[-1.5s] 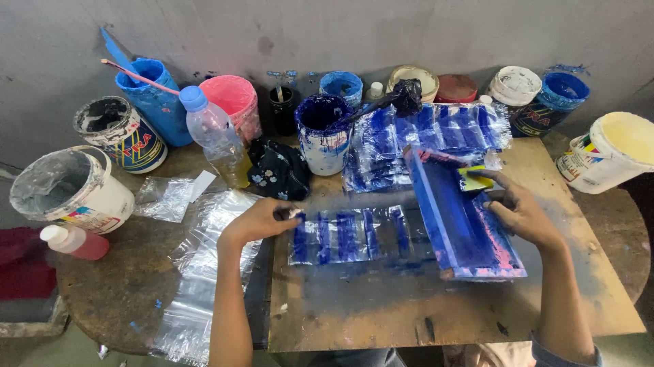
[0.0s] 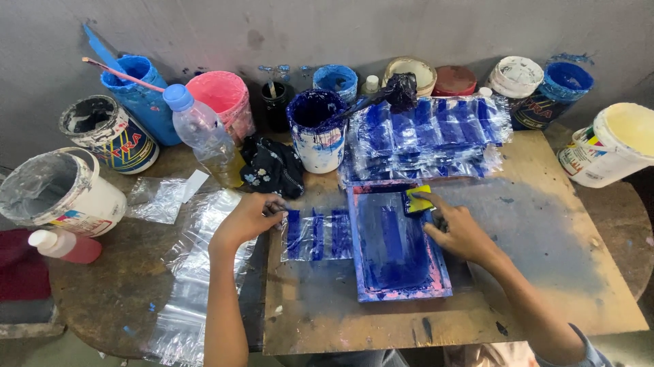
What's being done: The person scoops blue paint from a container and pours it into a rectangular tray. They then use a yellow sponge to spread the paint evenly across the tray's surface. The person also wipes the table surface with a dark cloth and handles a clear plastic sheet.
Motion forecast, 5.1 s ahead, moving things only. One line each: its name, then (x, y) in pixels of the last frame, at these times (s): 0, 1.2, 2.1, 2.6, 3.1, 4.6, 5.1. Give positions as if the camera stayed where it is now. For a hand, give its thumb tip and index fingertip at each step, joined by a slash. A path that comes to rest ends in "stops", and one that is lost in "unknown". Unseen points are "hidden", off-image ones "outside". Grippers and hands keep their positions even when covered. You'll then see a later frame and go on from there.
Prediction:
white container of dark blue paint: (318, 131) (318, 131) (322, 137) (331, 153) (327, 154) (326, 159) (331, 164)
long paint-covered spatula: (368, 102) (368, 102) (363, 127) (377, 150) (400, 160) (383, 177) (383, 168)
left hand: (283, 214)/(287, 207) (316, 171)/(266, 125) (333, 172)/(299, 121) (333, 185)/(308, 129) (329, 185)/(303, 129) (331, 183)/(307, 130) (331, 183)/(311, 135)
right hand: (430, 226)/(421, 197) (438, 192)/(439, 175) (370, 150)/(374, 110) (398, 169)/(398, 131) (428, 189)/(434, 146) (389, 194)/(403, 182) (397, 167)/(416, 166)

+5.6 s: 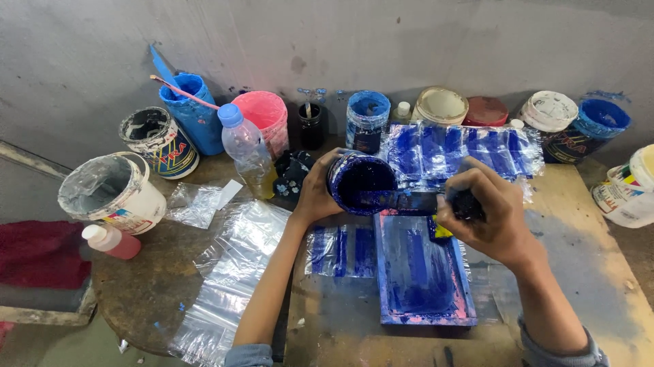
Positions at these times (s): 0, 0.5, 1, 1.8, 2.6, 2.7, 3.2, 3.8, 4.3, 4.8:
long paint-covered spatula: (417, 202) (421, 200) (419, 192) (404, 202) (408, 190) (408, 191) (424, 202) (407, 195) (398, 200) (410, 202)
right hand: (435, 200)/(448, 198) (436, 207)/(441, 203) (445, 185)/(453, 198) (450, 214)/(418, 206) (422, 198)/(421, 198) (425, 195)/(419, 193) (442, 196)/(441, 196) (423, 199)/(418, 183) (419, 223)/(410, 213) (424, 201)/(416, 201)

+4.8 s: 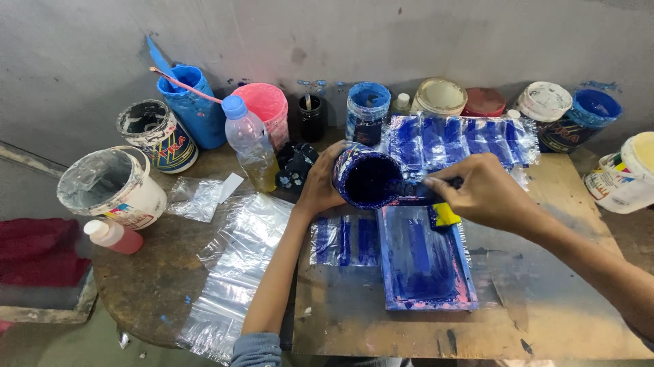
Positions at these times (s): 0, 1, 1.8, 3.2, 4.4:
white container of dark blue paint: (367, 177) (357, 162) (354, 151) stops
long paint-covered spatula: (417, 190) (429, 165) (372, 113) (367, 97) (511, 46)
left hand: (362, 195)/(348, 148) (362, 193)/(340, 139) (360, 188)/(333, 135) (359, 187)/(329, 142) (292, 152)/(327, 142)
right hand: (431, 188)/(423, 188) (454, 166)/(453, 141) (367, 102)/(358, 68) (381, 82)/(368, 39) (620, 15)/outside

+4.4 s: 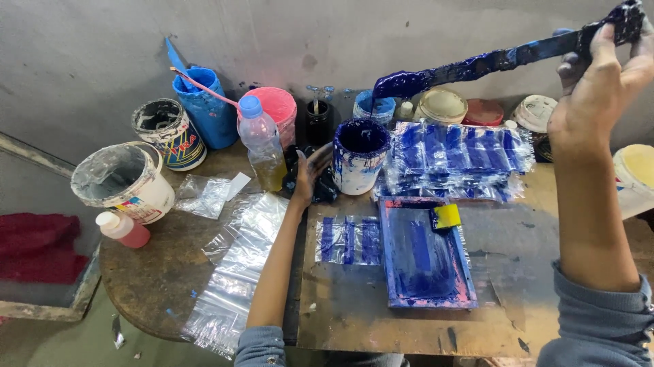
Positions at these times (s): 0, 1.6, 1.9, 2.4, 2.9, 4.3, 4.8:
long paint-covered spatula: (506, 59) (553, 139) (532, 186) (511, 198) (506, 187) (507, 183) (539, 177)
right hand: (603, 34)/(631, 17) outside (615, 181)/(618, 178) (586, 177)/(602, 163) (566, 162)/(589, 138) (568, 155)/(590, 127) (625, 158)/(633, 154)

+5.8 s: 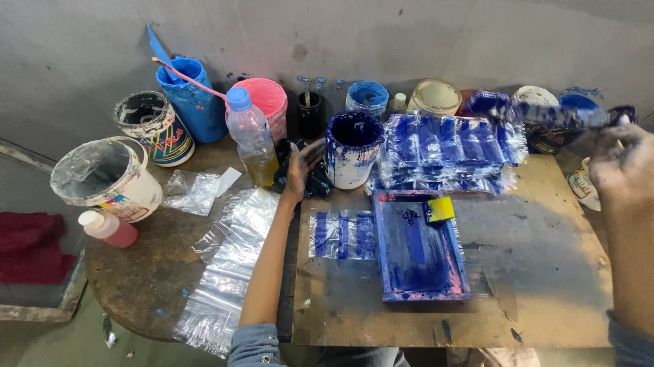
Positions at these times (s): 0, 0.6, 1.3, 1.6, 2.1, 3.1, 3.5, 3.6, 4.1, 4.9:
yellow sponge squeegee: (439, 210) (439, 210) hidden hidden hidden (434, 213) (413, 209) (411, 210) (412, 224) (415, 240)
long paint-covered spatula: (547, 114) (403, 102) (352, 100) (339, 106) (364, 102) (399, 112) stops
left hand: (292, 146)/(323, 140) (292, 146)/(319, 137) (465, 200)/(508, 208) (505, 264)/(559, 284) (495, 350)/(548, 347) (389, 236)/(384, 213) (387, 237)/(384, 213) stops
right hand: (613, 123)/(622, 122) (431, 78)/(446, 42) (347, 72)/(352, 46) (323, 71)/(327, 49) (370, 76)/(376, 47) (429, 210)/(435, 188) (416, 204)/(412, 202) (416, 205)/(411, 205) (418, 219)/(409, 219) (425, 237)/(414, 234)

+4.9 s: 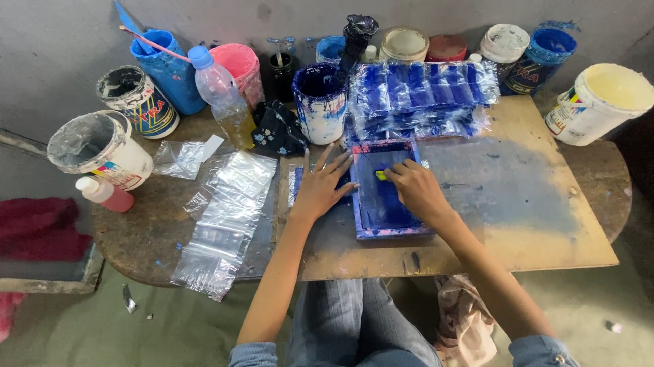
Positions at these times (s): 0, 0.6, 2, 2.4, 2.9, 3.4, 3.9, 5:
yellow sponge squeegee: (382, 175) (385, 188) (407, 146) (408, 150) (406, 151) (408, 149) stops
clear plastic sheet with blue stripes: (296, 185) (296, 185) (296, 185) (320, 165) (312, 158) (313, 160) (315, 156) (319, 154)
left hand: (359, 182)/(353, 158) (357, 183)/(353, 158) (303, 153)/(305, 150) (295, 162)/(293, 163) (294, 157)/(293, 154) (291, 173)/(288, 153) stops
right hand: (397, 177)/(387, 176) (401, 194)/(390, 189) (412, 142)/(416, 129) (414, 148)/(416, 134) (409, 145)/(417, 129) (412, 164)/(410, 137) (413, 163)/(412, 138) (418, 163)/(417, 137)

